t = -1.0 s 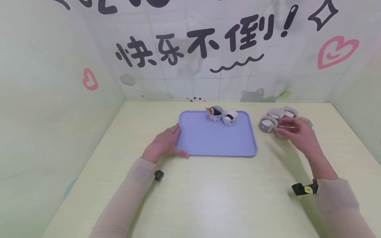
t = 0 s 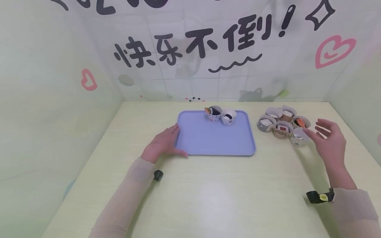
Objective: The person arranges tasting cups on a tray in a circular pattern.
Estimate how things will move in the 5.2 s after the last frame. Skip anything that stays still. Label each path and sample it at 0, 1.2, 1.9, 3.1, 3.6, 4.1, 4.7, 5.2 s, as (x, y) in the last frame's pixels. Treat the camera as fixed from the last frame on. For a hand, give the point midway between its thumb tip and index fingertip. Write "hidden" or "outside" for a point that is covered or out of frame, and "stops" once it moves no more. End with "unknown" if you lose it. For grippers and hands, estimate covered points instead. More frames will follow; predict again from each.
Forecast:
white paper cup with white sushi: (300, 137) (301, 136) (301, 137) (298, 131) (291, 132) (286, 131) (279, 130) (271, 128)
right hand: (305, 124) (300, 134) (301, 134) (297, 129) (289, 130) (283, 128) (276, 128) (268, 127)

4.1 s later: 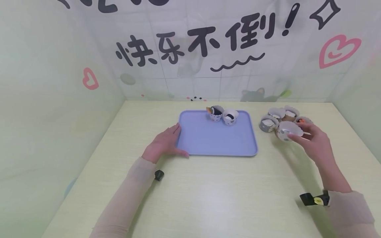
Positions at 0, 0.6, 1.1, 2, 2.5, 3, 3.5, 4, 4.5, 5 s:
white paper cup with white sushi: (289, 131) (282, 130) (273, 128) (257, 127) (248, 126) (242, 126) (240, 126) stops
right hand: (286, 129) (278, 128) (271, 127) (253, 124) (245, 123) (240, 123) (237, 124) (235, 125) (234, 125) (237, 124)

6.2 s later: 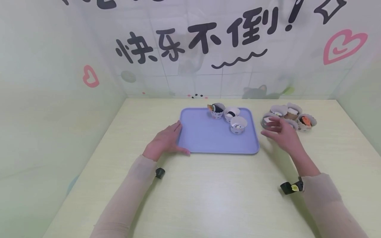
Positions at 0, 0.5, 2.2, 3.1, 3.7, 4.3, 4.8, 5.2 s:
paper cup with square red-centered sushi: (292, 124) (292, 124) (292, 124) (288, 127) (288, 128) (289, 129) (288, 131) (287, 132)
right hand: (259, 125) (270, 123) (289, 127) (284, 126) (286, 127) (286, 127) (286, 130) (284, 131)

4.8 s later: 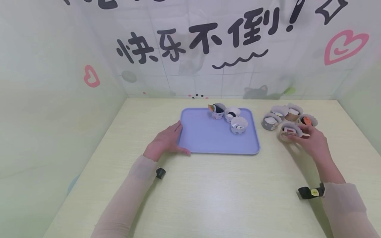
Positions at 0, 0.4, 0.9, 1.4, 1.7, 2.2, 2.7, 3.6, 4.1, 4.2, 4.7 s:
paper cup with square red-centered sushi: (289, 132) (288, 133) (280, 132) (271, 132) (265, 132) (255, 133) (246, 135) (239, 137) stops
right hand: (287, 130) (285, 132) (275, 132) (266, 132) (261, 131) (251, 132) (244, 133) (235, 136) stops

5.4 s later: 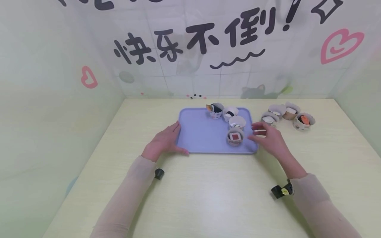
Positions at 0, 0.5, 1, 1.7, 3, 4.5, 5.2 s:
paper cup with orange-topped sushi: (304, 121) (304, 121) (304, 121) (304, 121) (303, 122) (286, 124) (249, 122)
right hand: (245, 131) (259, 125) (276, 120) (300, 112) (301, 120) (279, 122) (241, 120)

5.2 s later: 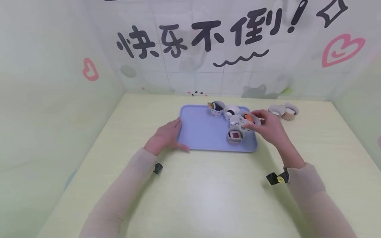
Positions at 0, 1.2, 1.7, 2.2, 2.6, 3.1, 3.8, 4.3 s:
paper cup with orange-topped sushi: (250, 121) (218, 134) (220, 138) stops
right hand: (242, 119) (211, 133) (213, 138) (222, 128) (243, 114) (269, 107) (274, 114) (269, 119)

